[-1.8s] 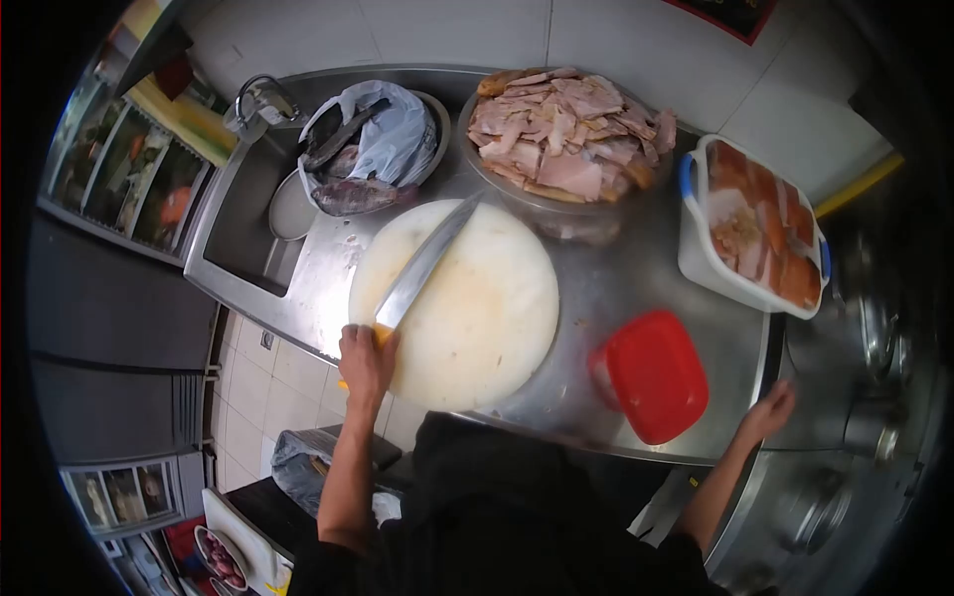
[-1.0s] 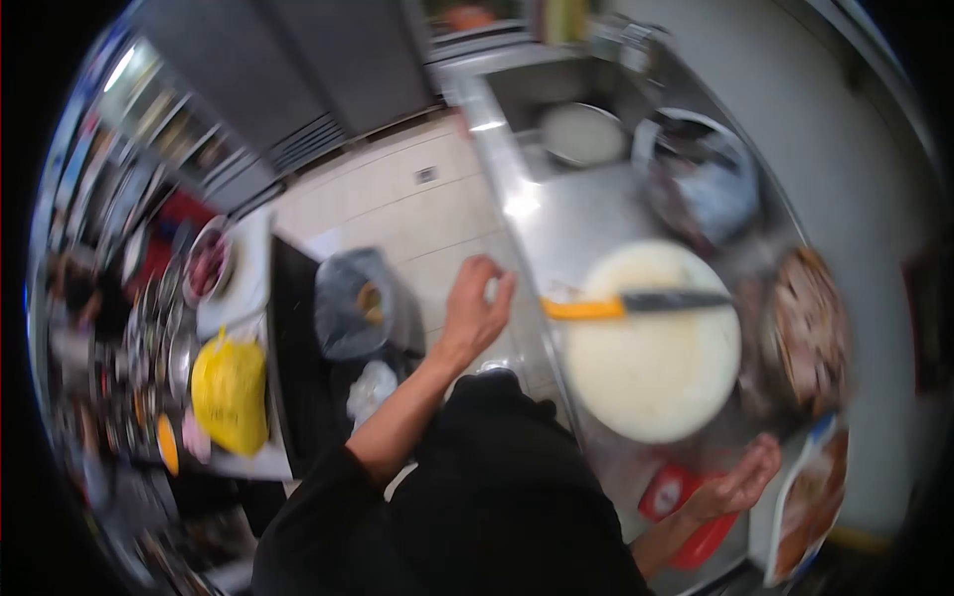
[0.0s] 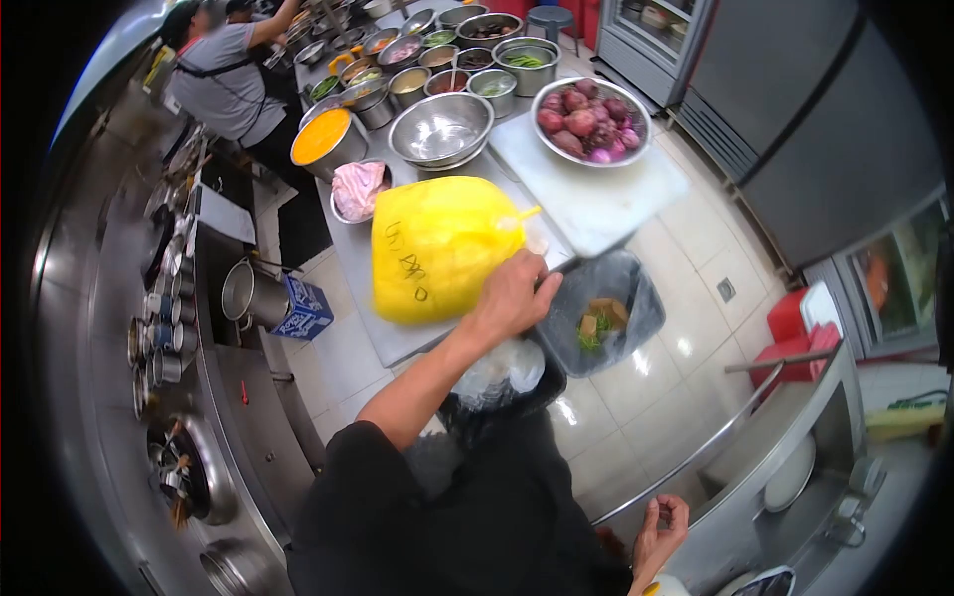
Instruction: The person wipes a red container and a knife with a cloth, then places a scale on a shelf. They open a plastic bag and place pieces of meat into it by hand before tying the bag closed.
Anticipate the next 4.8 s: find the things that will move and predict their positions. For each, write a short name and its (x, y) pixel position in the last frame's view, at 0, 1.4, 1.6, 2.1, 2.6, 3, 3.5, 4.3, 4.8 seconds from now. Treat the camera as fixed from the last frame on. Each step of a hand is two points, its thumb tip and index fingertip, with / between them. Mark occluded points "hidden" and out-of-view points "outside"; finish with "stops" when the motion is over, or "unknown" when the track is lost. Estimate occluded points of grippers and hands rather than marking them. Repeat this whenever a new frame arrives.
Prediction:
left hand: (555, 279)/(540, 277) (728, 344)/(722, 332) (744, 334)/(733, 328) (663, 371)/(646, 374) (711, 256)/(698, 264) (723, 273)/(712, 286) (768, 352)/(760, 362) (744, 454)/(749, 448) (638, 560)/(638, 555)
right hand: (655, 502)/(660, 502) (687, 529)/(689, 533) (718, 505)/(721, 509) (813, 342)/(815, 338) (800, 284)/(800, 279) (783, 229)/(780, 222) (747, 227)/(740, 220) (737, 335)/(726, 332) (700, 337)/(689, 330)

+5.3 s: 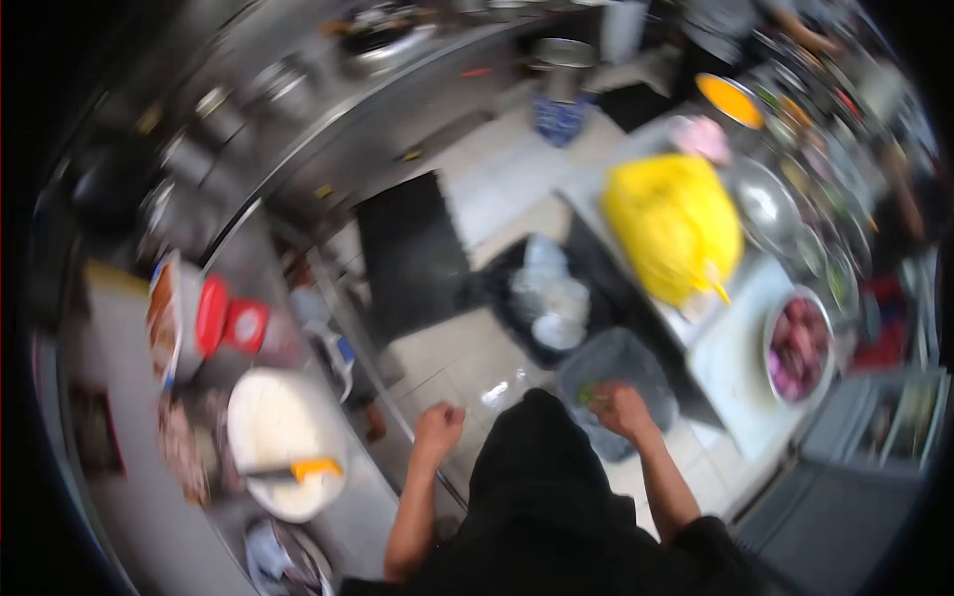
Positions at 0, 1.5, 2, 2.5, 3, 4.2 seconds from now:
beige cloth: hidden hidden (877, 182) (877, 182) (877, 182) (860, 170)
left hand: (461, 410)/(453, 416) (771, 515)/(757, 510) (817, 472)/(803, 474) (856, 409)/(844, 411) (863, 353)/(855, 361) (878, 230)/(871, 239)
right hand: (591, 408)/(594, 397) (761, 552)/(763, 549) (826, 480)/(828, 476) (829, 459)/(829, 459) (884, 294)/(881, 289) (855, 176)/(856, 174)

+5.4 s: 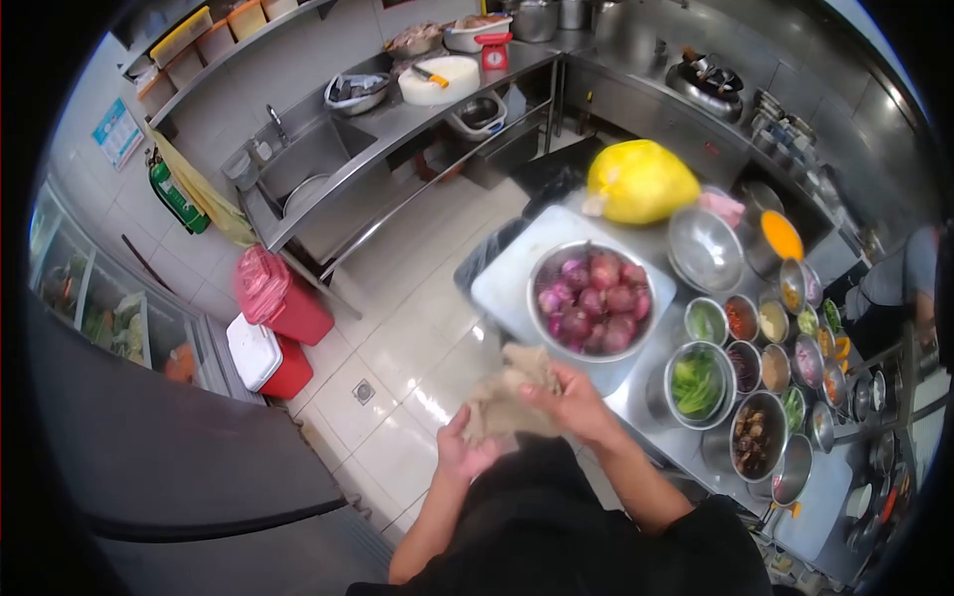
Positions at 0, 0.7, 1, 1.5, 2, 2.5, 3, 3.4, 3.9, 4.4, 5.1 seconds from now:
beige cloth: (510, 399) (324, 268) (324, 245) (360, 137) (368, 99) (426, 42) (443, 29) (471, 16) (486, 34) (504, 33) (483, 30)
left hand: (457, 403)/(493, 392) (301, 283)/(321, 270) (306, 242)/(323, 236) (342, 139)/(361, 135) (354, 101)/(367, 101) (413, 50)/(425, 50) (441, 37)/(442, 38) (471, 27)/(471, 26) (487, 44)/(486, 42) (504, 39)/(505, 42) (486, 40)/(481, 38)
right hand: (522, 387)/(514, 358) (307, 289)/(307, 275) (349, 221)/(359, 222) (429, 161)/(441, 166) (413, 108)/(420, 112) (486, 98)/(493, 103) (505, 40)/(506, 45) (506, 28)/(512, 38) (505, 35)/(501, 39) (515, 31)/(499, 39) (505, 45)/(500, 42)

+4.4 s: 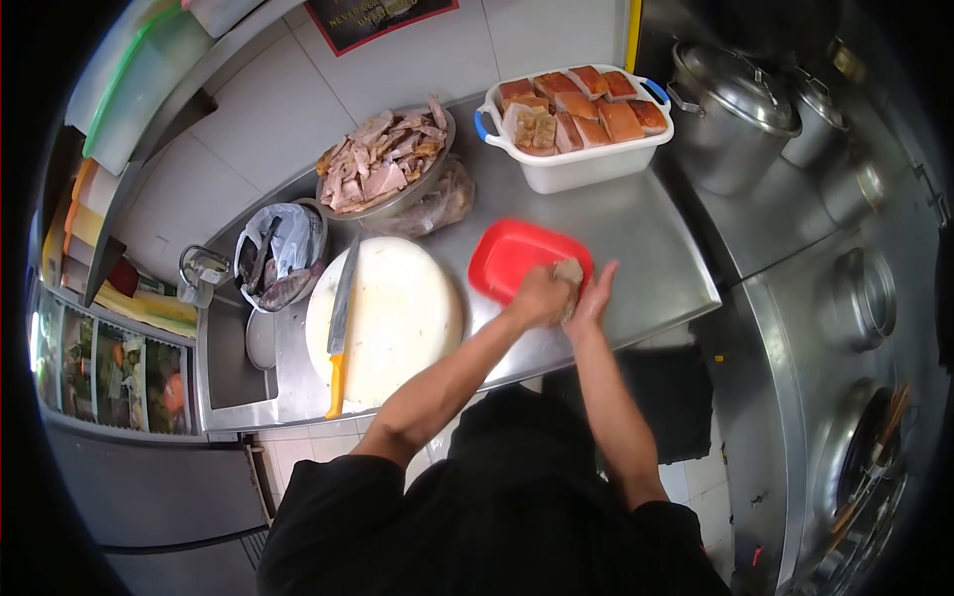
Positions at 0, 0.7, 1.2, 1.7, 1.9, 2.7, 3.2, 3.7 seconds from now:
beige cloth: (566, 280) (512, 236) (570, 276) (559, 309) (554, 324) (530, 385) (582, 366) hidden
left hand: (566, 283)/(570, 287) (520, 256)/(514, 241) (567, 262)/(572, 265) (506, 257)/(503, 254) (512, 274)/(503, 274) (537, 389)/(531, 384) (513, 358)/(506, 344) (516, 309)/(519, 293)
right hand: (618, 262)/(571, 249) (555, 307)/(570, 257) (555, 305)/(573, 253) (574, 261)/(568, 253) (584, 261)/(571, 253) (604, 260)/(587, 249) (566, 347)/(575, 337) (528, 329)/(539, 299)

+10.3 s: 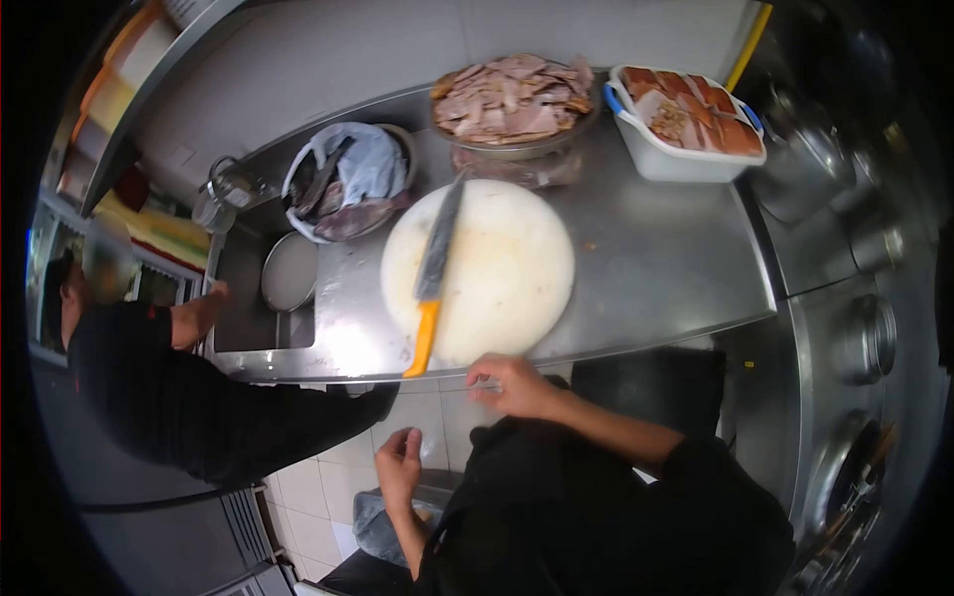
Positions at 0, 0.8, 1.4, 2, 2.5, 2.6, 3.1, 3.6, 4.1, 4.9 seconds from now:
clear plastic bag: hidden hidden hidden hidden hidden hidden hidden hidden (689, 207) (617, 293)
left hand: (416, 432)/(413, 432) (411, 326)/(405, 329) (397, 259)/(395, 261) (379, 279)/(383, 285) (381, 282)/(385, 287) (378, 284)/(383, 287) (379, 287)/(383, 291) (375, 253)/(369, 249) (665, 214)/(656, 173) (482, 361)/(541, 306)
right hand: (473, 396)/(473, 384) (604, 47)/(611, 28) unknown

